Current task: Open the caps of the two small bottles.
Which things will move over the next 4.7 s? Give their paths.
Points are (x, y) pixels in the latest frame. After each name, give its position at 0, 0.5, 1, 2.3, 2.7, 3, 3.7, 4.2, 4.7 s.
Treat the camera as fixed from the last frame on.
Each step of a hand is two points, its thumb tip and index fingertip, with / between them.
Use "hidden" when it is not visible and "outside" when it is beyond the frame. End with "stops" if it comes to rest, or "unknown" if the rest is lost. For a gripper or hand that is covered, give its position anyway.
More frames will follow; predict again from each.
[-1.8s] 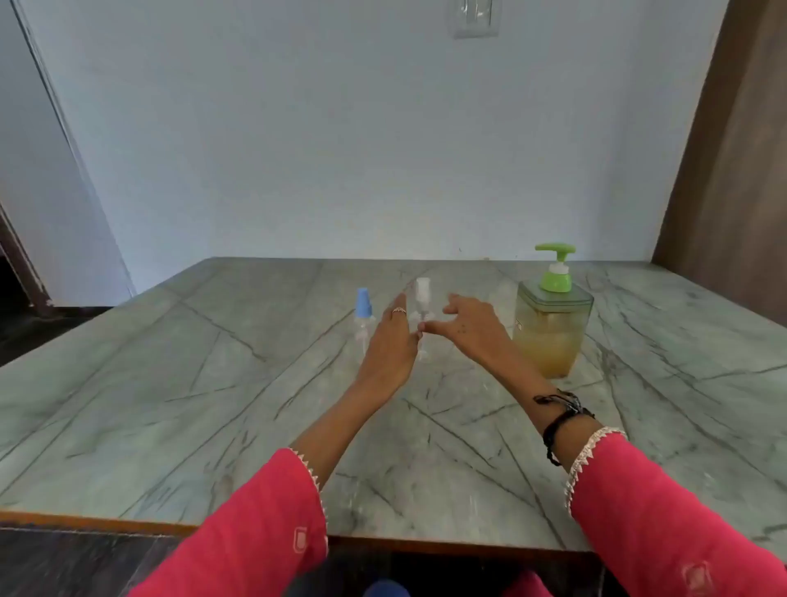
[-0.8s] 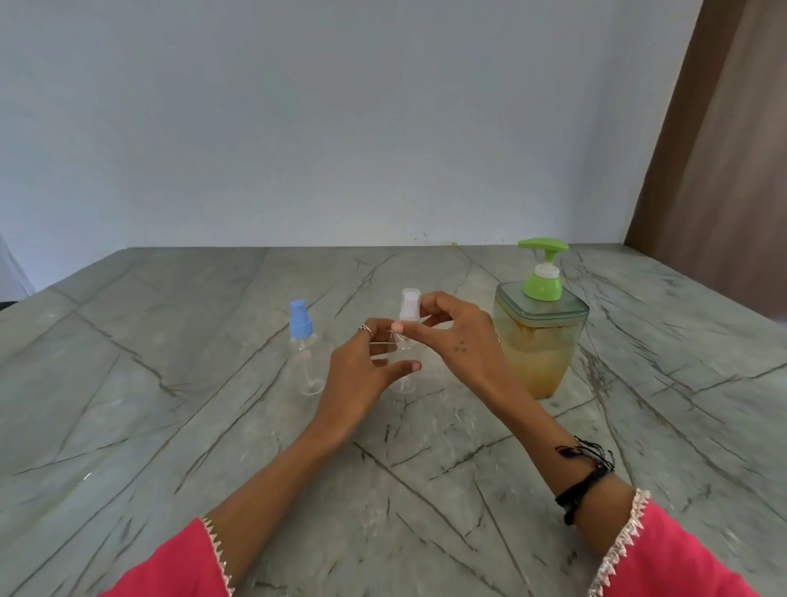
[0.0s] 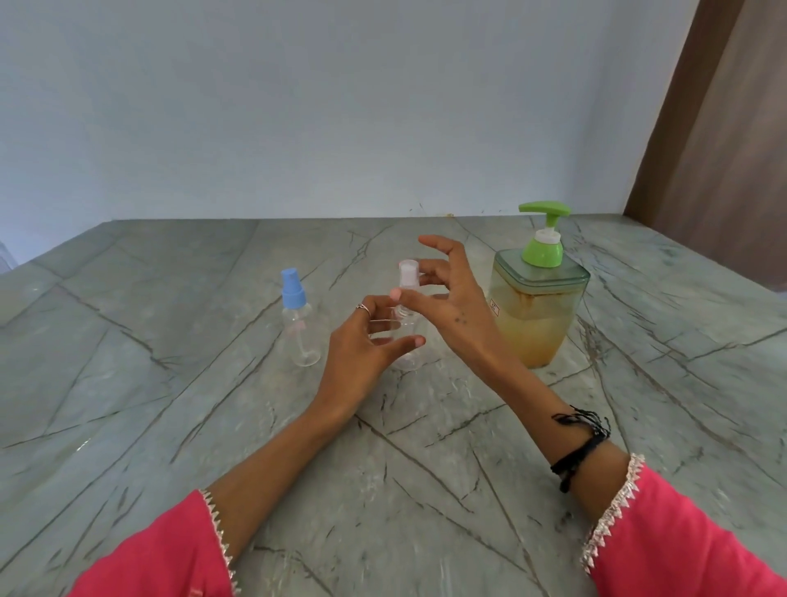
white spray cap with tube: (408, 276) (428, 247) (476, 256) (422, 318) stops
blue spray cap with tube: (293, 289) (293, 289) (293, 289) (293, 289) (293, 289) (293, 289) (293, 289) (330, 290) (345, 299)
wider small clear bottle: (407, 335) (407, 332) (398, 329) (388, 326) stops
slim small clear bottle: (301, 336) (301, 336) (301, 336) (301, 336) (301, 336) (301, 336) (301, 336) (326, 343) (336, 354)
left hand: (425, 330)/(402, 298) (422, 331)/(400, 299) (414, 328)/(391, 296) (401, 322)/(375, 288) (407, 323)/(368, 279) (408, 313)/(362, 256) (320, 309)/(259, 260) (353, 320)/(331, 297) (364, 333)/(332, 298)
right hand: (389, 290)/(416, 240) (419, 258)/(450, 210) (459, 257)/(488, 241) (419, 310)/(432, 277) (414, 314)/(435, 276) (427, 309)/(451, 269) (326, 269)/(318, 265) (315, 288)/(336, 261) (315, 297)/(336, 259)

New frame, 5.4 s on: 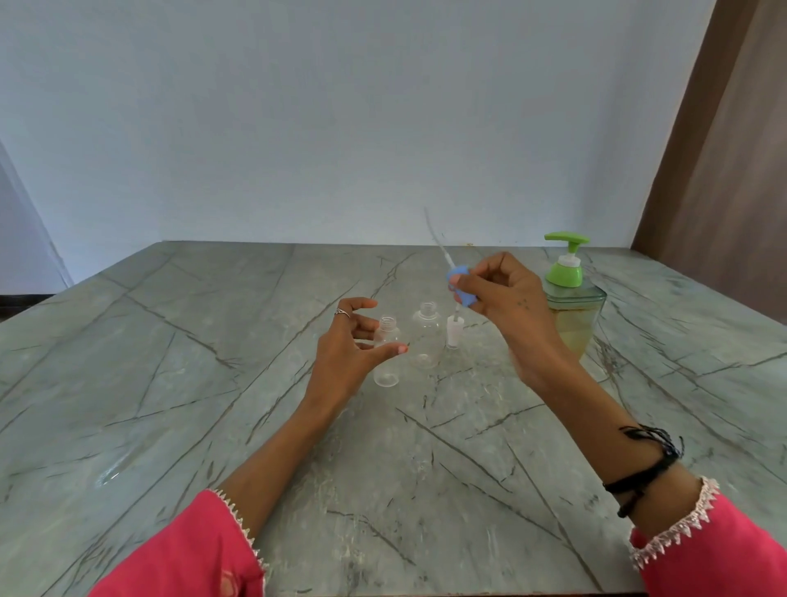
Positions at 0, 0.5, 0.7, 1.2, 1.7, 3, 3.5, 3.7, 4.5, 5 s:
blue spray cap with tube: (462, 284) (480, 337) (475, 350) (469, 352) (469, 354) (465, 355) (468, 354) (467, 354) (472, 355) (472, 363)
right hand: (449, 276)/(468, 278) (473, 335)/(479, 324) (469, 346)/(470, 336) (463, 344)/(467, 332) (461, 348)/(462, 341) (457, 357)/(463, 344) (458, 359)/(467, 339) (459, 360)/(469, 340) (463, 355)/(469, 322) (454, 335)/(456, 324)

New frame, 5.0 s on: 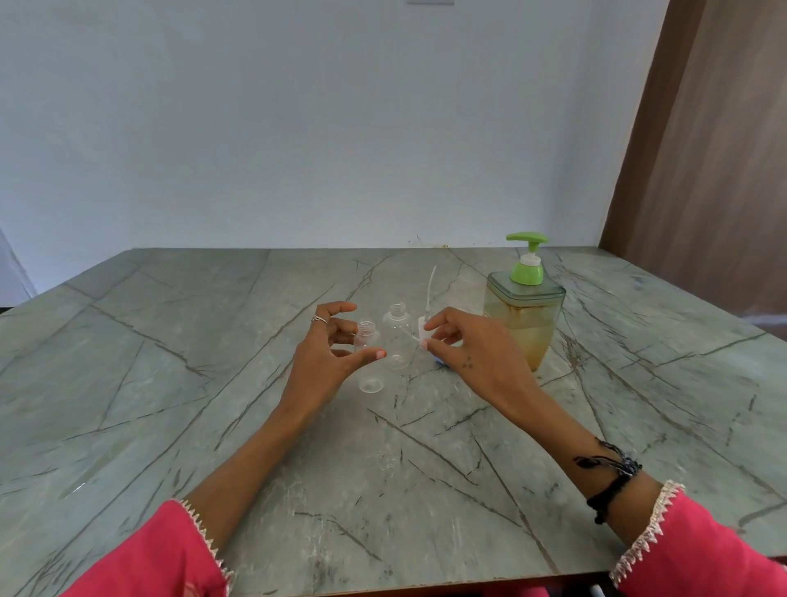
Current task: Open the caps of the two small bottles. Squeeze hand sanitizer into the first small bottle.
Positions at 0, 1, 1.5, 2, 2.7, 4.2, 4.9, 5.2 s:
wider small clear bottle: (396, 334) (402, 335) (433, 356) (451, 376) (450, 372) (458, 342) (461, 308) (455, 306)
slim small clear bottle: (368, 357) (352, 349) stops
sanitizer dispenser with green pump: (524, 318) (524, 318) (524, 318) (524, 318) (524, 318) (527, 374) stops
left hand: (386, 346)/(354, 302) (367, 336)/(339, 299) (376, 334)/(332, 287) (468, 422)/(444, 348) (468, 390)/(454, 346) (483, 359)/(463, 308) (481, 325)/(479, 275) (469, 320)/(469, 266)
right hand: (422, 335)/(425, 324) (391, 334)/(403, 310) (423, 353)/(439, 292) (446, 382)/(454, 304) (507, 301)/(552, 252) (516, 332)/(554, 267) (521, 309)/(523, 266) (519, 306)/(520, 269)

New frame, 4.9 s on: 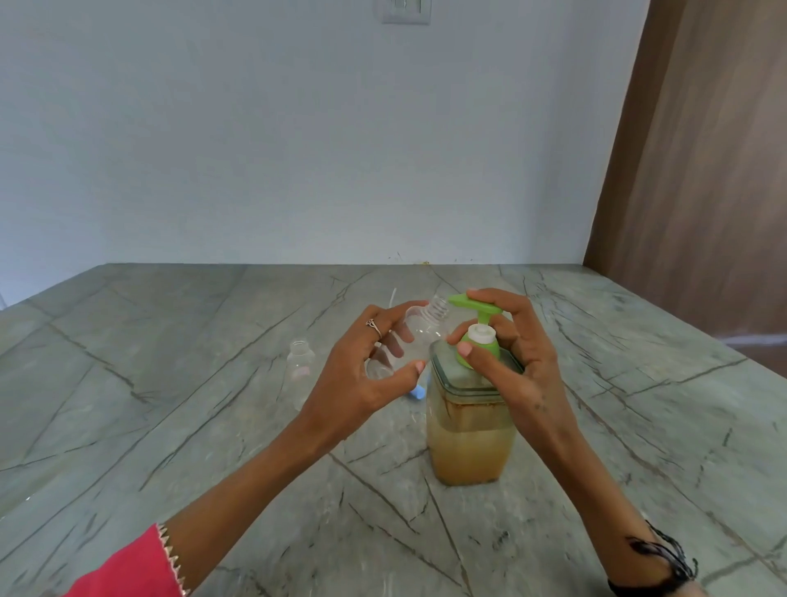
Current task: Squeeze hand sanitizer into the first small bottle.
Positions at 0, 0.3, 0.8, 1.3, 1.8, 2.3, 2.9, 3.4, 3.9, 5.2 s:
left hand: (421, 359)/(421, 305) (413, 351)/(416, 293) (420, 343)/(427, 292) (429, 350)/(427, 297) (430, 344)/(428, 291) (429, 350)/(431, 296) (429, 351)/(431, 296) (429, 343)/(431, 290) (430, 347)/(430, 292) (431, 356)/(430, 299)
right hand: (463, 342)/(467, 296) (463, 338)/(465, 298) (470, 322)/(466, 296) (462, 319)/(467, 312) (485, 305)/(461, 295) (491, 306)/(463, 307) (492, 305)/(467, 318) (482, 308)/(465, 300) (493, 312)/(470, 300) (485, 308)/(474, 322)

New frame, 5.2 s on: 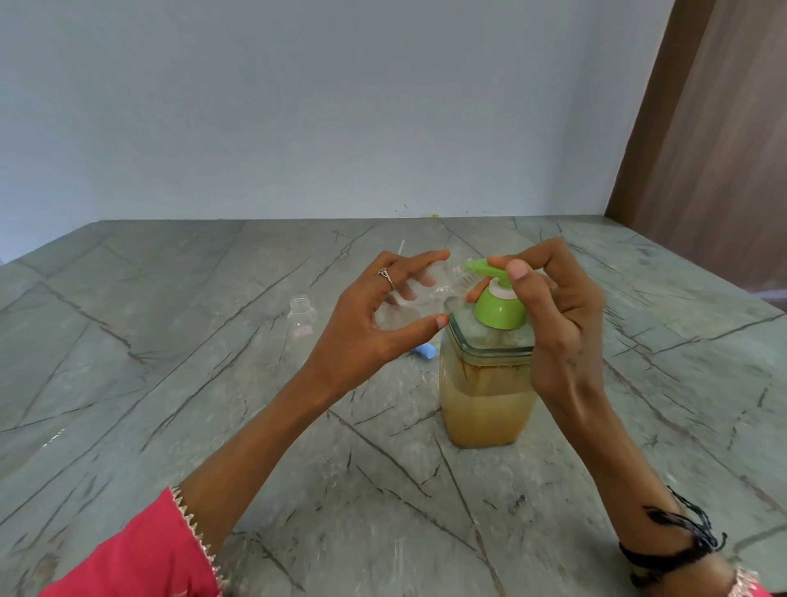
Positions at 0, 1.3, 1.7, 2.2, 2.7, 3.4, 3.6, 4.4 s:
right hand: (511, 256)/(497, 272) (508, 256)/(501, 269) (515, 263)/(494, 250) (518, 262)/(498, 262) (499, 272)/(487, 241) (509, 265)/(485, 246) (505, 259)/(488, 247) (508, 256)/(489, 249)

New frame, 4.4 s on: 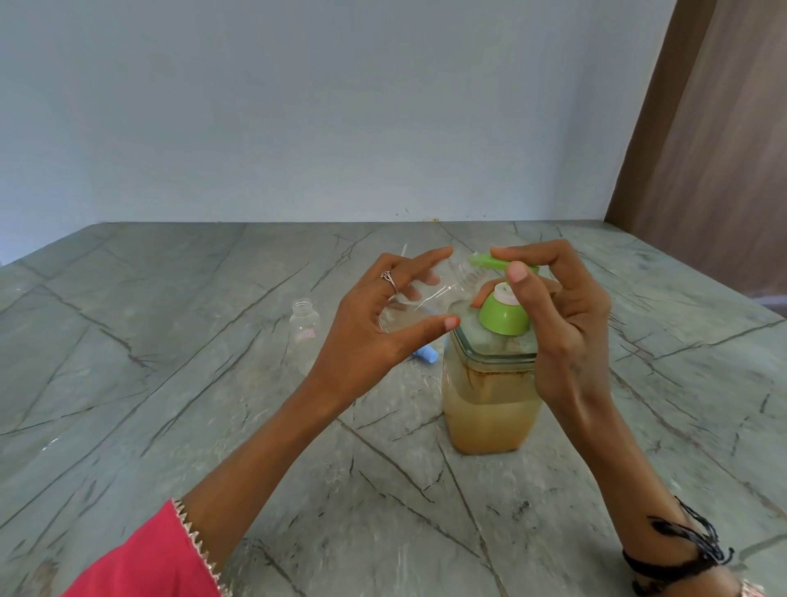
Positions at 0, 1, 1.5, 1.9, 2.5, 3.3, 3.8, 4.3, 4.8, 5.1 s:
right hand: (514, 261)/(495, 254) (477, 316)/(493, 241) (490, 288)/(502, 264) (488, 297)/(496, 247) (495, 297)/(500, 240) (508, 284)/(494, 258) (502, 278)/(491, 272) (509, 283)/(494, 251) (505, 270)/(491, 275) (519, 274)/(494, 257)

